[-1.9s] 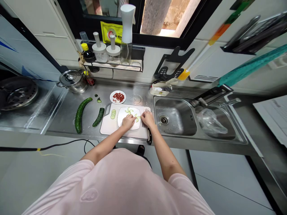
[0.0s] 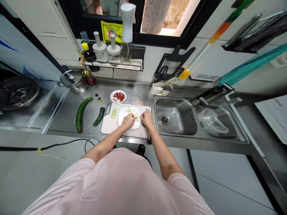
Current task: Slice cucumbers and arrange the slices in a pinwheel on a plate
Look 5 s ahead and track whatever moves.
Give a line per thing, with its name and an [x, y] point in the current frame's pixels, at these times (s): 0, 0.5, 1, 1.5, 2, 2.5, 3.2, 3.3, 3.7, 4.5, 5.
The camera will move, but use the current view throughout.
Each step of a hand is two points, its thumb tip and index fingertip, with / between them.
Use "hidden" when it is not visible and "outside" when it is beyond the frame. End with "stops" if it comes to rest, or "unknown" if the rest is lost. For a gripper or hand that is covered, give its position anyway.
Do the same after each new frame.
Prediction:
thin cucumber slice: [113, 116] [113, 116] [113, 116] [113, 116] [113, 116] [113, 116] [117, 112] [119, 112] [125, 114] [130, 112] [129, 112]
left hand: [135, 119]/[137, 119] [135, 119]/[137, 119] [132, 119]/[136, 117] [113, 118]/[114, 116] [110, 118]/[109, 116] [112, 118]/[111, 116] [116, 113]/[114, 110] [118, 113]/[115, 109] [124, 115]/[122, 109] [126, 112]/[129, 119] [127, 113]/[128, 113]
right hand: [142, 116]/[142, 116] [142, 116]/[142, 116] [143, 114]/[143, 114] [144, 121]/[143, 121] [144, 122]/[142, 121] [142, 122]/[140, 122] [139, 119]/[138, 119] [138, 117]/[136, 117] [128, 112]/[127, 110] [133, 110]/[132, 111] [132, 114]/[130, 114]

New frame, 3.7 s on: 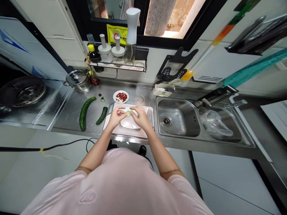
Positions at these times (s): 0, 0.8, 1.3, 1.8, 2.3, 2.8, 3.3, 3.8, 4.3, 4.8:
thin cucumber slice: [128, 113] [133, 112] [132, 111] [131, 111] [131, 111] [132, 111] [131, 113] [131, 118] [130, 122] [130, 123]
left hand: [127, 114]/[125, 108] [129, 111]/[132, 118] [130, 112]/[131, 112] [131, 114]/[129, 111] [132, 115]/[129, 111] [132, 114]/[129, 110] [131, 115]/[130, 114] [130, 121]/[129, 118] [128, 123]/[129, 120] [129, 123]/[130, 121]
right hand: [132, 112]/[130, 110] [136, 109]/[135, 111] [135, 113]/[133, 114] [134, 114]/[133, 114] [134, 114]/[133, 117] [134, 114]/[133, 116] [134, 117]/[133, 119] [133, 122]/[132, 124] [133, 124]/[133, 126] [132, 126]/[130, 125]

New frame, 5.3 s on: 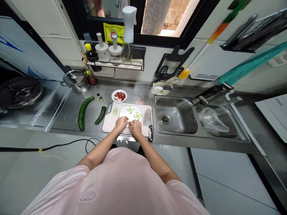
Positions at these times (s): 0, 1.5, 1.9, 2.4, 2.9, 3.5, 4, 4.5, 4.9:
thin cucumber slice: [115, 113] [115, 113] [115, 113] [115, 113] [115, 113] [115, 113] [115, 113] [115, 111] [121, 111]
left hand: [127, 122]/[128, 120] [127, 121]/[128, 120] [127, 121]/[128, 120] [127, 121]/[128, 120] [127, 121]/[128, 119] [113, 116]/[112, 114] [115, 114]/[112, 113] [115, 113]/[114, 112] [120, 112]/[118, 111]
right hand: [130, 124]/[129, 124] [130, 124]/[129, 124] [129, 124]/[129, 124] [129, 124]/[129, 124] [131, 121]/[130, 121] [139, 123]/[137, 123] [139, 124]/[137, 124] [138, 124]/[136, 124] [137, 121]/[135, 121]

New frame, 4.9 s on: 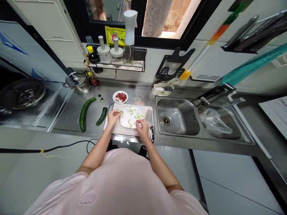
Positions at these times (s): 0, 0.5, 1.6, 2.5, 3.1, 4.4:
thin cucumber slice: [122, 112] [129, 113] [129, 113] [129, 113] [129, 114] [130, 121]
left hand: [121, 113]/[119, 112] [128, 114]/[126, 113] [128, 113]/[129, 116] [129, 116]/[127, 114] [129, 115]/[125, 109] [128, 123]/[128, 122]
right hand: [137, 122]/[136, 122] [133, 114]/[132, 111] [131, 114]/[130, 115] [131, 115]/[131, 117] [130, 116]/[130, 117] [132, 122]/[132, 122]

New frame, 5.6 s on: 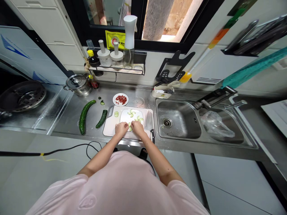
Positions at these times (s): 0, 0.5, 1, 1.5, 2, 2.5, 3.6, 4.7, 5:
left hand: [128, 126]/[128, 126] [128, 128]/[131, 126] [128, 129]/[131, 127] [128, 129]/[131, 128] [127, 129]/[130, 127] [128, 128]/[131, 127] [128, 129]/[131, 128] [116, 116]/[114, 114] [116, 116]/[115, 114]
right hand: [132, 125]/[132, 125] [132, 125]/[132, 125] [133, 125]/[133, 125] [134, 126]/[134, 127] [134, 127]/[134, 127] [134, 126]/[134, 127] [136, 129]/[134, 128] stops

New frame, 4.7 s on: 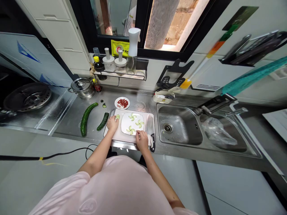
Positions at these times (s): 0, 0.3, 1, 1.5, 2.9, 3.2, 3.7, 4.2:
thin cucumber slice: [117, 118] [117, 118] [118, 118] [126, 118] [130, 118] [129, 116] stops
left hand: [117, 119]/[116, 117] [117, 119]/[116, 117] [117, 118]/[116, 117] [125, 119]/[122, 116] [128, 117]/[131, 120] [130, 119]/[128, 117] [129, 119]/[127, 114] [129, 119]/[128, 112]
right hand: [138, 133]/[136, 132] [138, 134]/[136, 132] [138, 133]/[136, 132] [137, 121]/[135, 119] [133, 117]/[132, 119] [132, 118]/[132, 120] stops

